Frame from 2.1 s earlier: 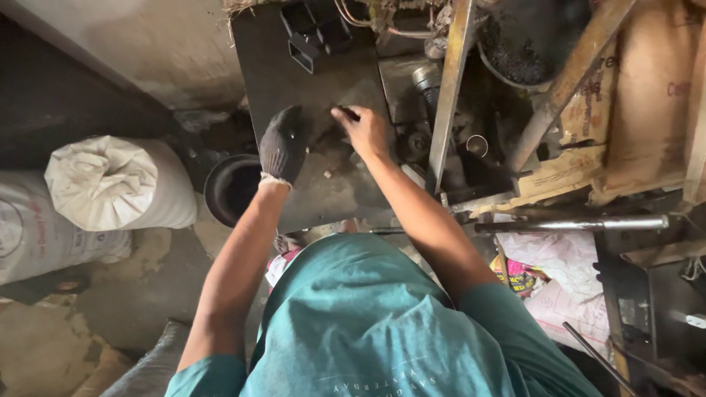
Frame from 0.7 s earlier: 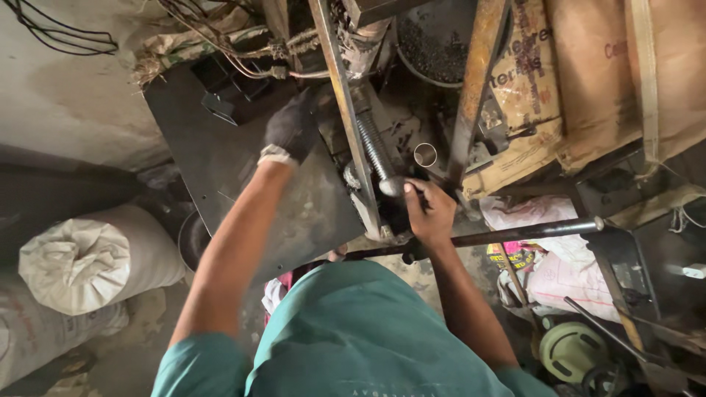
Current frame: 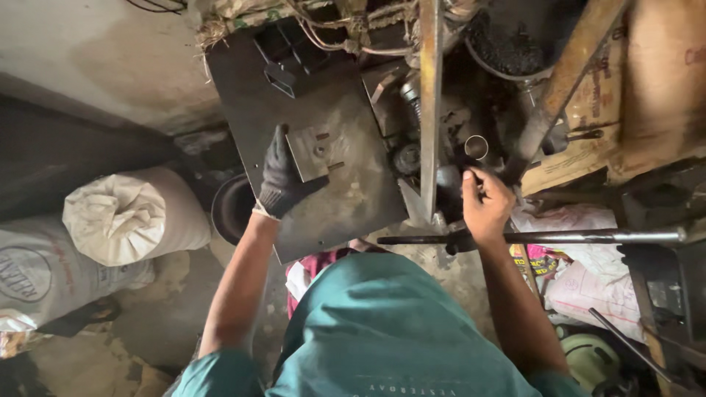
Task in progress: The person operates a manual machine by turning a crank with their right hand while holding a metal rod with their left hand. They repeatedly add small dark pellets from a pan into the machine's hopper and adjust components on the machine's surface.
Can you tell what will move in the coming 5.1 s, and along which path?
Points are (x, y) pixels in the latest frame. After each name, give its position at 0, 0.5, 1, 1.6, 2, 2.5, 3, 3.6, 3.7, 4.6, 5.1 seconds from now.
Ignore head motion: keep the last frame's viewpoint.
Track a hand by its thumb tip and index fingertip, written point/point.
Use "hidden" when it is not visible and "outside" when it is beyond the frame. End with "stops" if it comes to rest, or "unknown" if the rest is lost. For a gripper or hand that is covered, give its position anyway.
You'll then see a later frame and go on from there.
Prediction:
steel mold block: (318, 150) (324, 160) (358, 193) (364, 183) (360, 188) (350, 192) (313, 196) (316, 194) stops
square plastic frame: hidden hidden hidden hidden hidden hidden hidden hidden hidden (334, 196) (359, 189)
left hand: (324, 178)/(287, 131) (295, 155)/(311, 125) (371, 210)/(381, 156) (373, 203)/(388, 158) (375, 209)/(385, 169) (372, 211)/(369, 187) (318, 230)/(299, 176) (327, 224)/(320, 164) stops
right hand: (467, 173)/(470, 168) (469, 171)/(472, 166) (472, 173)/(477, 168) (473, 172)/(477, 167) (472, 171)/(477, 166) (479, 179)/(482, 172) (357, 198)/(356, 191) (338, 181)/(332, 184) (337, 179)/(330, 185) (332, 183)/(325, 189) (373, 190)/(364, 194)

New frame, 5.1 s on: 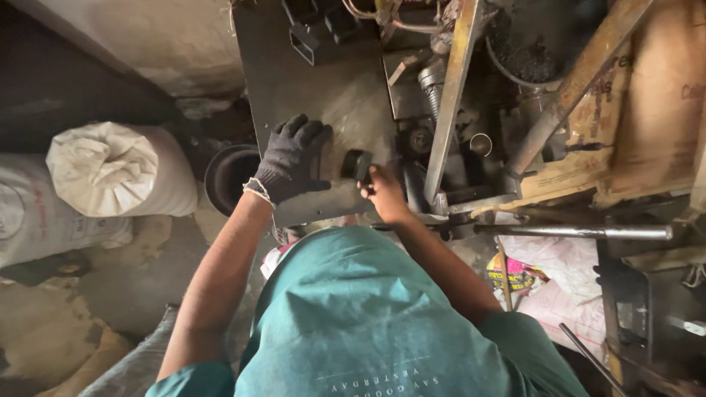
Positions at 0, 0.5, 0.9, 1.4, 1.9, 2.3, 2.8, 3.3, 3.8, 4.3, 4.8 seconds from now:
steel mold block: (317, 158) (300, 160) (300, 160) (300, 160) (300, 160) (300, 160) (300, 160) (300, 160) (314, 183) (315, 158) (336, 158)
small metal mold insert: (403, 68) (403, 68) (403, 68) (403, 68) (403, 68) (403, 68) (403, 68) (398, 95) (360, 185) (336, 168) hidden
square plastic frame: (356, 167) (362, 141) (357, 83) (314, 30) stops
square plastic frame: (303, 44) (303, 44) (303, 44) (303, 44) (285, 57) stops
left hand: (325, 189)/(329, 128) (305, 202)/(262, 150) (311, 213)/(275, 163) (311, 217)/(278, 163) (311, 214)/(279, 161) (299, 201)/(274, 156) (387, 113)/(384, 76) (416, 107)/(414, 84) (326, 169)/(320, 156) (306, 145)/(306, 133) (340, 196)/(305, 147)
right hand: (370, 170)/(360, 173) (386, 146)/(378, 150) (355, 89)/(363, 86) (325, 75)/(329, 50) (297, 69)/(292, 57) (304, 101)/(303, 85) (443, 212)/(441, 203) (443, 231)/(439, 222) (363, 173)/(359, 168) (336, 152)/(329, 155) (454, 179)/(448, 169)

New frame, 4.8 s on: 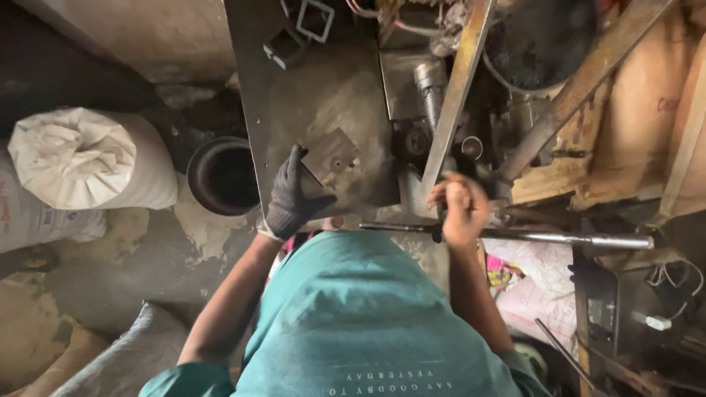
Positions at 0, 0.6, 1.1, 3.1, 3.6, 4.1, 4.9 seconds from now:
steel mold block: (332, 159) (371, 88) hidden (405, 59) stops
long steel handle bar: (502, 234) (502, 234) (502, 234) (502, 234) (486, 248) (394, 229) (438, 221)
left hand: (334, 195)/(300, 145) (381, 108)/(347, 81) (400, 71)/(380, 37) (332, 209)/(335, 182) (322, 192)/(320, 173) (303, 211)/(298, 193) (337, 230)/(335, 212)
right hand: (450, 182)/(444, 172) (451, 137)/(452, 132) (436, 65)/(432, 64) outside (584, 282)/(584, 274) (461, 228)/(480, 214) (592, 197)/(589, 197)

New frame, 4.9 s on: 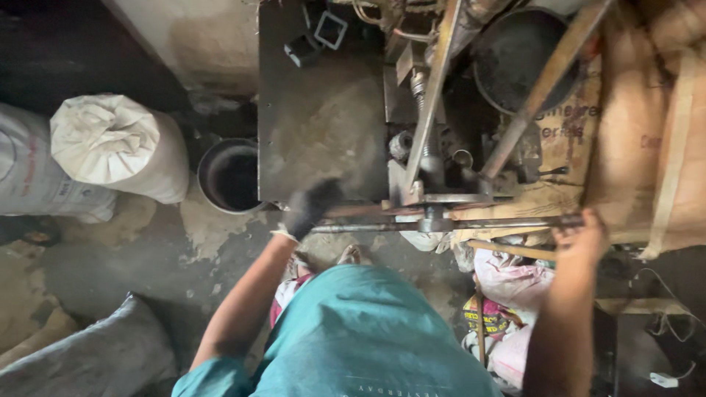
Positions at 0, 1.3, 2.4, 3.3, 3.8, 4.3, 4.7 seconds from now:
long steel handle bar: (436, 224) (401, 214) (392, 227) (394, 227) (400, 230) stops
small control lever: hidden hidden (519, 151) (533, 136) (534, 137) stops
left hand: (335, 199)/(337, 185) (325, 239)/(310, 224) (327, 239)/(319, 233) (337, 245)/(327, 247) (340, 245)/(331, 245) (343, 240)/(330, 239) (341, 240)/(329, 239)
right hand: (586, 209)/(583, 210) (537, 205)/(528, 202) (522, 149)/(520, 139) (533, 129)/(534, 123) stops

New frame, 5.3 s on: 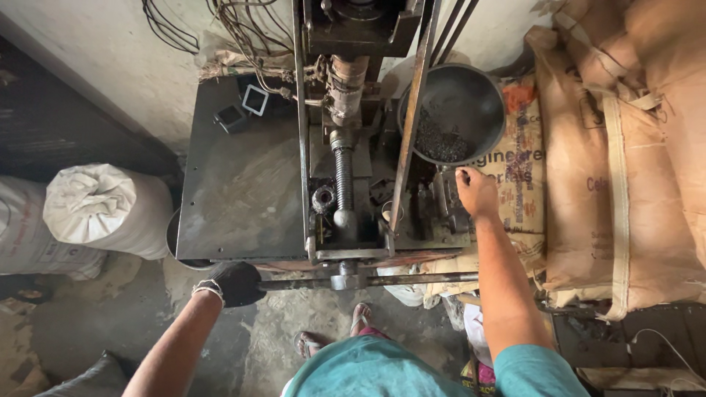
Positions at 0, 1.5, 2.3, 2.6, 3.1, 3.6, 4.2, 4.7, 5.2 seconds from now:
small control lever: (463, 179) (465, 179) (467, 178) (466, 180) (471, 178) (473, 180) (479, 218) (478, 230) (482, 239)
right hand: (458, 171)/(459, 168) (460, 171)/(460, 167) (462, 170)/(462, 167) (463, 172)/(464, 168) (471, 168)/(468, 164) (473, 171)/(470, 170) (481, 211)/(476, 206) (481, 218)/(480, 215) (488, 226)/(479, 228)

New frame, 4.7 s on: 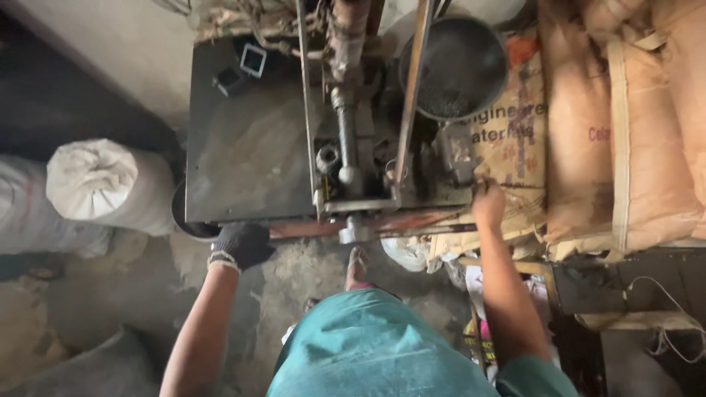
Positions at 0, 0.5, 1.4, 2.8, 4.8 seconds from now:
long steel handle bar: (356, 234) (363, 243) (361, 246) (368, 255) (352, 238)
small control lever: (480, 190) (484, 197) (480, 174) hidden hidden
left hand: (269, 247)/(264, 241) (275, 249)/(268, 248) (277, 251)/(271, 250) (284, 254)/(280, 257) (264, 242)/(264, 236)
right hand: (483, 178)/(482, 175) (491, 184)/(481, 187) (477, 164)/(481, 162) (441, 93)/(448, 99) unknown

